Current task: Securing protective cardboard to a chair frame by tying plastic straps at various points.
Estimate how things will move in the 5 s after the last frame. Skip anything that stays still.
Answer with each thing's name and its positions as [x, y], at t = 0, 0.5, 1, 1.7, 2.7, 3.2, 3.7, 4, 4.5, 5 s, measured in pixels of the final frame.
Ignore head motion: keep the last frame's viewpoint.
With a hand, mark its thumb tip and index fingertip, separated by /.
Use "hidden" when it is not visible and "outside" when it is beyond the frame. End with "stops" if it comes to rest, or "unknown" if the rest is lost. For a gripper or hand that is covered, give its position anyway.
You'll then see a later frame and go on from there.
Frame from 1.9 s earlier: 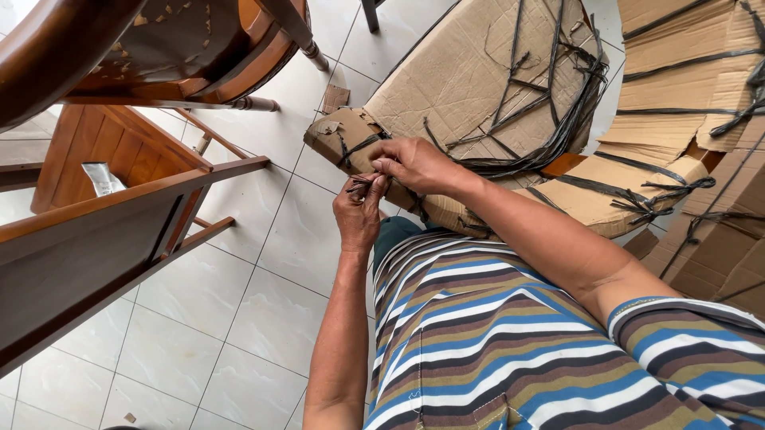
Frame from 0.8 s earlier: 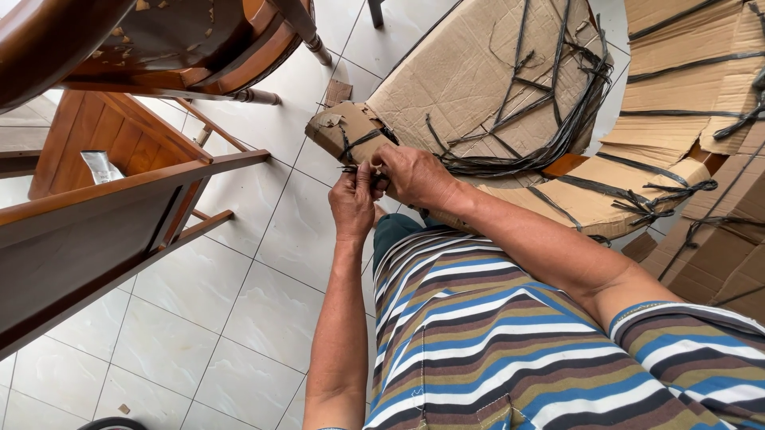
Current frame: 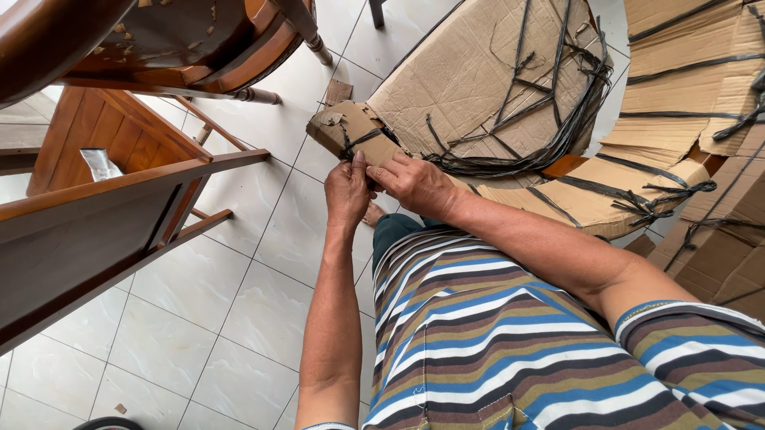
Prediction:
left hand: [359, 151]/[373, 173] [355, 149]/[371, 169] [353, 157]/[356, 156] [384, 183]/[379, 187] [347, 176]/[356, 191] [374, 183]/[369, 180] [368, 188]/[365, 194] [364, 200]/[363, 206] [361, 200]/[363, 204] [357, 192]/[362, 195]
right hand: [380, 181]/[373, 174] [377, 178]/[370, 174] [385, 179]/[392, 180] [379, 176]/[388, 177] [371, 172]/[380, 167] [369, 176]/[379, 170] [383, 157]/[394, 151] [392, 151]/[403, 151] [370, 160]/[381, 163] [392, 145]/[403, 147]

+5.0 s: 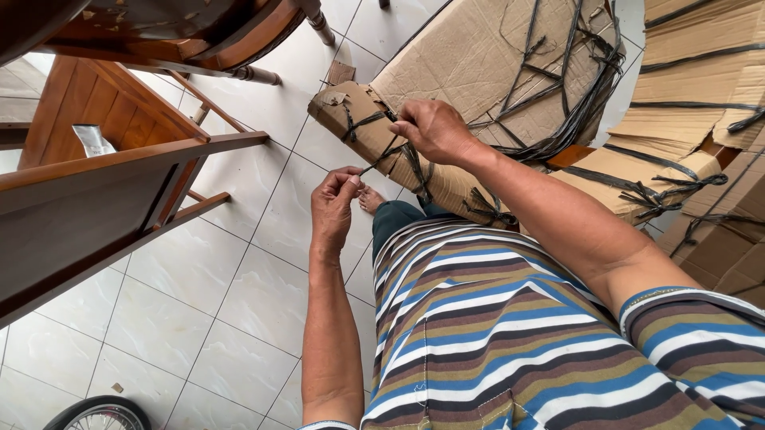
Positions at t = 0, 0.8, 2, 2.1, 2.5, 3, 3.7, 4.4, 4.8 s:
black plastic strap: [382, 156] [377, 154] [366, 152] [369, 152] [371, 147] [371, 151] [377, 151] [378, 154] [382, 158]
left hand: [357, 176]/[361, 179] [382, 156]/[376, 148] [365, 148]/[363, 146] [366, 151]/[354, 142] [377, 163]/[355, 142] [373, 159]/[355, 144] [372, 159]/[373, 156] [375, 162]/[375, 163] [375, 167]/[376, 168]
right hand: [394, 128]/[406, 131] [368, 146]/[378, 145] [373, 155]/[376, 151] [374, 151]/[377, 148] [377, 147]/[375, 144] [380, 155]/[379, 153] [381, 152]/[383, 156] [381, 155]/[381, 153] [385, 150]/[389, 151]

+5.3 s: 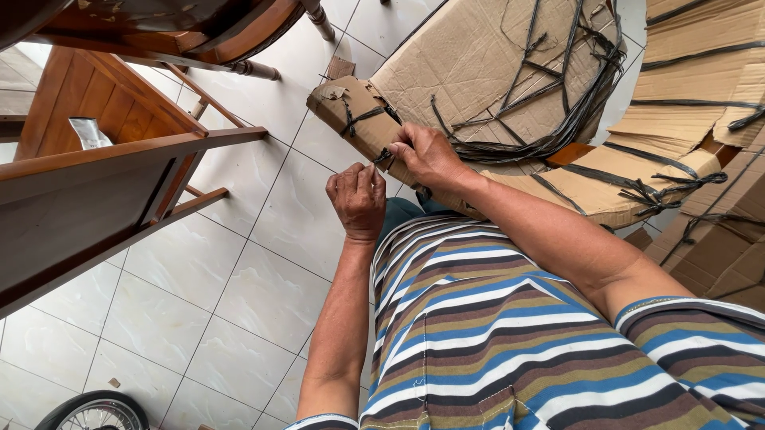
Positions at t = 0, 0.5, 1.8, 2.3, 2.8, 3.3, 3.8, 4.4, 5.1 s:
black plastic strap: hidden hidden hidden hidden hidden hidden hidden [450, 131] [555, 63]
left hand: [370, 169]/[372, 171] [386, 162]/[375, 156] [376, 164]/[374, 159] [366, 157]/[362, 146] [366, 156]/[366, 156] [404, 107]/[395, 107] [404, 105]/[397, 116] [403, 105]/[399, 113] [401, 93]/[403, 91]
right hand: [389, 145]/[395, 147] [391, 146]/[395, 148] [398, 154]/[401, 154] [411, 130]/[402, 126] [402, 148]/[379, 148] [508, 71]/[503, 68] [465, 133]/[461, 134] [452, 136]/[450, 137] [603, 67]/[570, 48]

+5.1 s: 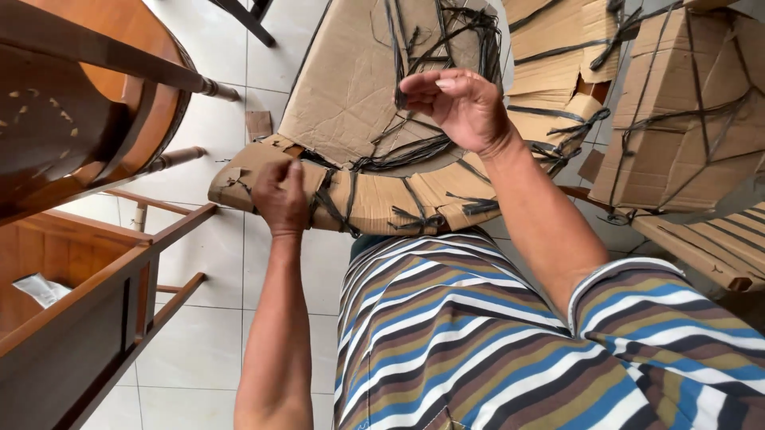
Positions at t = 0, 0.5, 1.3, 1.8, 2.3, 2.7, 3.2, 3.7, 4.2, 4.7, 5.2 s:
black plastic strap: [400, 102] [348, 276] [359, 290] [432, 193] [417, 206] [560, 103] [529, 110] [495, 106] [384, 170] [385, 156] [370, 238]
left hand: [291, 165]/[294, 161] [337, 266]/[351, 254] [268, 325]/[279, 315] [303, 285]/[304, 278] [375, 222]/[381, 215] [342, 256]/[357, 247] [377, 238]/[382, 238] [393, 222]/[396, 226] [394, 209]/[396, 213] [374, 236]/[377, 239] [366, 268]/[374, 270]
right hand: [441, 91]/[407, 85] [369, 282]/[342, 263] [435, 257]/[432, 264] [555, 101]/[557, 94] [442, 198]/[423, 200] [465, 130]/[458, 131] [410, 139]/[414, 142] [390, 166]/[392, 169] [384, 168]/[386, 171] [390, 156]/[398, 157] [396, 149]/[406, 152]

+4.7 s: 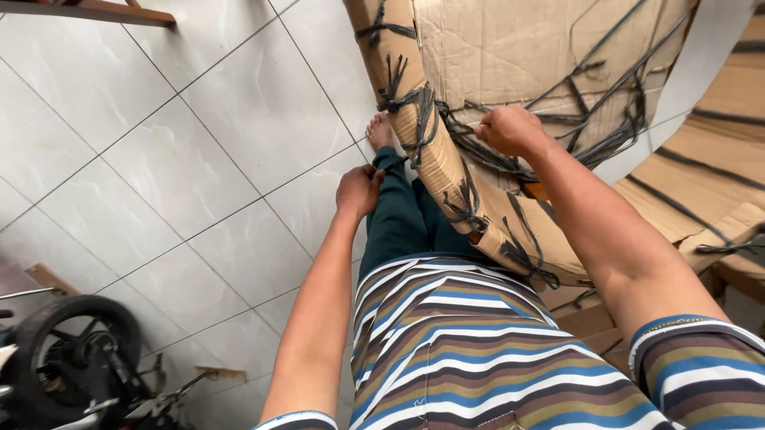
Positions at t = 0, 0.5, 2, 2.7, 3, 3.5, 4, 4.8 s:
black plastic strap: [471, 124] [398, 175] [467, 159] [447, 164] [450, 159] [434, 170] stops
left hand: [382, 172]/[380, 177] [370, 196]/[371, 203] [488, 180]/[475, 195] [432, 175]/[433, 177] [442, 173]/[443, 174] [438, 171]/[433, 190] [429, 162]/[427, 181] [431, 165]/[431, 175]
right hand: [478, 130]/[479, 138] [505, 133]/[503, 144] [449, 173]/[459, 181] [455, 178]/[456, 180] [466, 186]/[471, 191] [441, 183]/[441, 150] [458, 165]/[462, 167] [448, 181]/[441, 151]

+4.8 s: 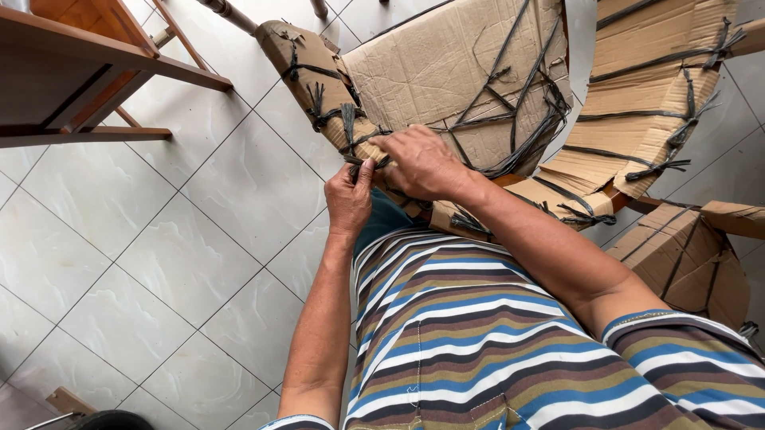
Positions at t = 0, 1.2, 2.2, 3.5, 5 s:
black plastic strap: [374, 166] [364, 174] [373, 177] [372, 176] [401, 155]
left hand: [368, 160]/[373, 170] [353, 147]/[363, 166] [381, 183]/[373, 178] [365, 177]/[373, 191] [386, 165]/[381, 157]
right hand: [384, 167]/[373, 147] [367, 174]/[371, 172] [378, 170]/[374, 176] [376, 165]/[378, 166] [425, 151]/[427, 152]

